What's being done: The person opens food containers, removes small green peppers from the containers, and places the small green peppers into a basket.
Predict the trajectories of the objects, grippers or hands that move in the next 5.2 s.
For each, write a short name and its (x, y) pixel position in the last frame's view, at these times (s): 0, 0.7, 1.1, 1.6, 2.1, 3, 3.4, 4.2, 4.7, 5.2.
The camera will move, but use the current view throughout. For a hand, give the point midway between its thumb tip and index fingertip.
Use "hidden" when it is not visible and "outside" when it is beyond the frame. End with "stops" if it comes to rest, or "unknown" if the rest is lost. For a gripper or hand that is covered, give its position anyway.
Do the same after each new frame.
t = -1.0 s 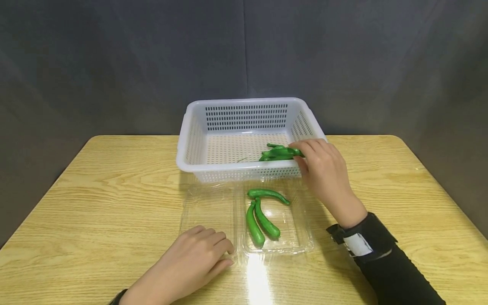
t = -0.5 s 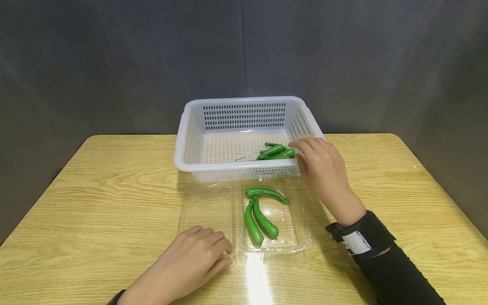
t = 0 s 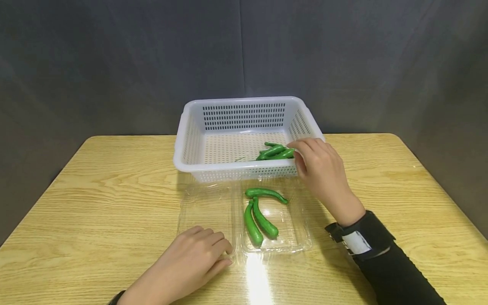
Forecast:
right hand: (292, 150) (283, 154) (272, 166) (264, 181) (262, 189) (264, 192) (264, 193) (266, 197) (264, 193) (265, 187)

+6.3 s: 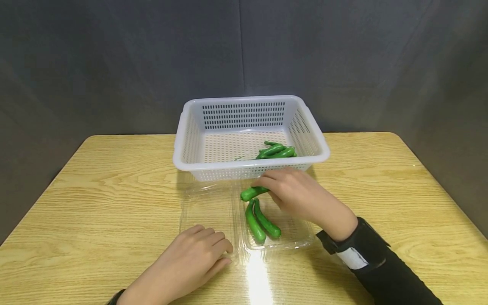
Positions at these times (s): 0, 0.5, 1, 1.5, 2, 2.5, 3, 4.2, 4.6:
small green pepper: (260, 190) (256, 180) (261, 168) (274, 154) (281, 149) (283, 149) (284, 152) hidden hidden
right hand: (261, 185) (260, 175) (267, 165) (280, 152) (287, 150) (288, 150) (291, 150) (292, 150) (279, 163)

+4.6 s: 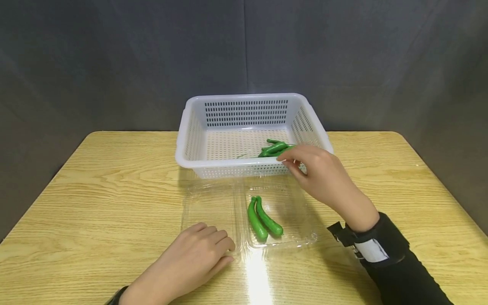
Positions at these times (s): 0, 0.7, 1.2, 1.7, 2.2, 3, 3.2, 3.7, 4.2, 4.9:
small green pepper: (266, 219) (266, 219) (266, 219) (266, 219) (266, 219) (262, 217) (261, 216) (261, 215) (270, 210) (279, 194)
right hand: (282, 162) (270, 198) (271, 210) (273, 217) (270, 224) (270, 224) (270, 224) (270, 219) (276, 208) (283, 192)

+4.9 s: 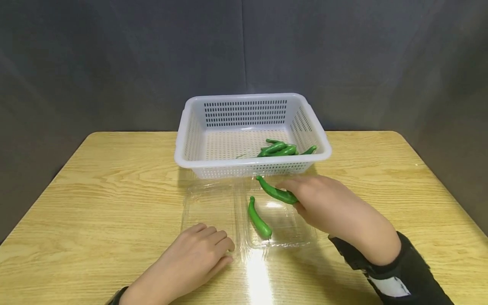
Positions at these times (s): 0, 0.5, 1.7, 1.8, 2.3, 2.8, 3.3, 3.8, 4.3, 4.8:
small green pepper: (278, 194) (276, 175) (284, 145) (285, 144) (288, 144) (288, 146) (286, 151) stops
right hand: (282, 192) (285, 181) (297, 149) (297, 149) (300, 148) (300, 148) (301, 148) (296, 148) (282, 157) (269, 183)

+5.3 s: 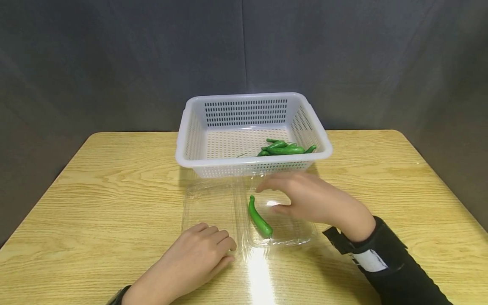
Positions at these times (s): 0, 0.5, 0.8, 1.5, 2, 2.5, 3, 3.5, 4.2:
small green pepper: (258, 219) (258, 219) (258, 219) (256, 217) (259, 219) (261, 216) (264, 215) (268, 213) (277, 201)
right hand: (264, 199) (263, 211) (262, 216) (256, 218) (258, 221) (263, 220) (269, 215) (274, 211) (277, 197)

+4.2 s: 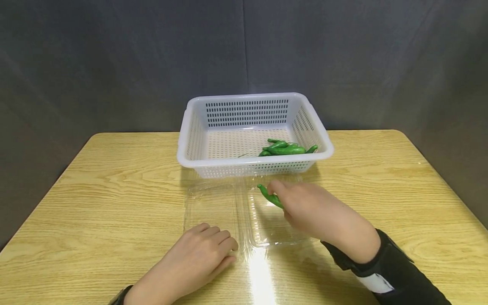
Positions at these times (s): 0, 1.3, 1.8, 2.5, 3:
small green pepper: (278, 201) (278, 154) (286, 148) stops
right hand: (278, 197) (284, 154) (293, 149) (297, 149) (297, 150)

